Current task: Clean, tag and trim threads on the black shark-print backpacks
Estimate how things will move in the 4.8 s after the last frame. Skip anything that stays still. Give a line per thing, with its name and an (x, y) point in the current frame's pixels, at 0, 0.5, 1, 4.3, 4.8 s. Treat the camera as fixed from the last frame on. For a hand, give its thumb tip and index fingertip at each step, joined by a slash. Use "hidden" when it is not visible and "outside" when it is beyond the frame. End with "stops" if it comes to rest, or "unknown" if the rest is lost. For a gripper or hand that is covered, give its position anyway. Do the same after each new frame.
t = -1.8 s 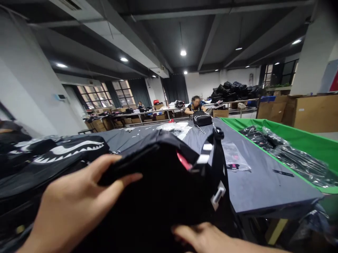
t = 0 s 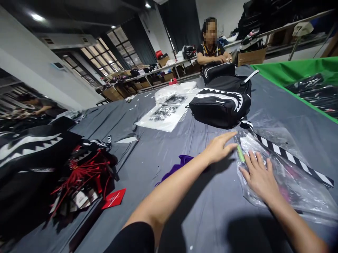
black shark-print backpack: (221, 103) (221, 103) (221, 103) (195, 129) (161, 155)
left hand: (235, 146)/(235, 133) (57, 211)/(59, 198) (31, 247)/(31, 224) unknown

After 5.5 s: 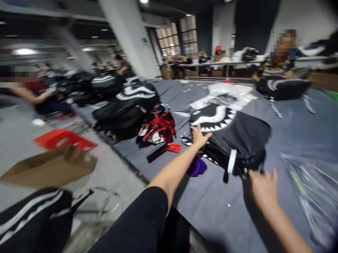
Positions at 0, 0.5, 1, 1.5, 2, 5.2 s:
black shark-print backpack: (231, 135) (234, 159) (221, 154) (222, 160) (241, 164) (249, 180)
red hang tag: (172, 148) (170, 147) (170, 149) (157, 190) hidden (221, 251)
left hand: (210, 135)/(199, 125) (163, 145)/(167, 143) (167, 139)/(166, 140) (161, 205)/(172, 196) (186, 234)/(197, 230) unknown
right hand: (249, 175)/(246, 173) (200, 206)/(204, 205) (200, 198)/(208, 203) (194, 190)/(196, 184) (230, 225)/(220, 217) outside/(228, 251)

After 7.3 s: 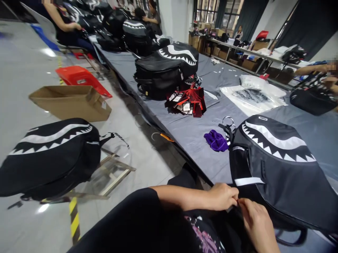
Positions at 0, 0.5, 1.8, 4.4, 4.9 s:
black shark-print backpack: (168, 63) (168, 63) (168, 63) (168, 63) (180, 73)
black shark-print backpack: (163, 86) (163, 86) (163, 86) (160, 93) (181, 108)
bunch of red hang tags: (186, 100) (186, 100) (186, 100) (185, 104) (216, 122)
left hand: (237, 205)/(236, 203) (239, 203)/(239, 203) (243, 204)/(242, 202) (154, 99)/(151, 95) (193, 115)/(193, 115)
right hand: (241, 206)/(239, 205) (241, 201)/(242, 199) (244, 200)/(244, 197) (188, 87)/(190, 86) (227, 107)/(229, 108)

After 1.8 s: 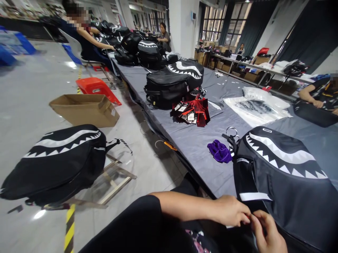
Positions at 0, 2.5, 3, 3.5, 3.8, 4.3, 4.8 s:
black shark-print backpack: (175, 77) (175, 77) (187, 86) (200, 96) (209, 103) stops
black shark-print backpack: (169, 98) (167, 103) (186, 117) (195, 128) (203, 137) stops
bunch of red hang tags: (191, 111) (190, 114) (221, 133) (266, 180) (275, 186) (269, 186) (269, 189)
left hand: (250, 224)/(249, 222) (161, 109)/(158, 105) (197, 125)/(197, 125) unknown
right hand: (251, 219)/(251, 215) (193, 98)/(196, 97) (231, 118)/(233, 119) (301, 181)/(301, 182) (305, 195)/(301, 192) (304, 197)/(301, 193) (299, 192)/(296, 189)

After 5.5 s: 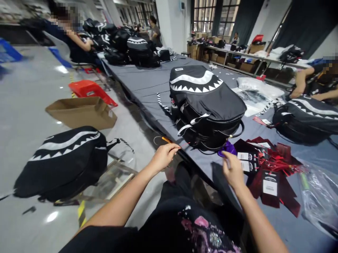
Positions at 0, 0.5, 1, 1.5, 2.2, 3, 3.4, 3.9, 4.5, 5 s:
red hang tag: (172, 156) (185, 148) (188, 148) (186, 147) (191, 152) hidden hidden (189, 156) (191, 158) (191, 159)
left hand: (178, 148)/(182, 149) (183, 143)/(186, 144) (186, 150)/(191, 143) (186, 144)/(188, 145) (191, 148)/(193, 149) (193, 148)/(193, 147) (192, 150)/(192, 149) (191, 151)/(191, 153) stops
right hand: (228, 159)/(226, 152) (200, 145)/(200, 140) (201, 141)/(200, 142) (191, 142)/(189, 144) (193, 146)/(191, 149) (193, 148)/(194, 149) (193, 149)/(193, 150) (195, 150)/(194, 148) stops

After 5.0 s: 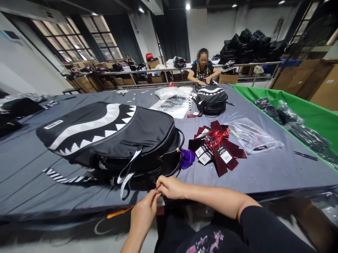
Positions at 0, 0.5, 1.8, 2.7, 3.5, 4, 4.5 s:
red hang tag: hidden hidden (210, 157) (168, 199) (164, 174) (159, 190) (158, 184)
left hand: (157, 195)/(159, 195) (156, 195)/(159, 193) (222, 140)/(221, 142) (160, 183)/(163, 185) (161, 171)/(162, 167) (154, 176)/(154, 172) unknown
right hand: (159, 190)/(157, 189) (160, 189)/(158, 188) (222, 146)/(219, 147) (204, 150)/(201, 145) (168, 161)/(167, 164) (160, 155)/(163, 155) (157, 160)/(159, 161)

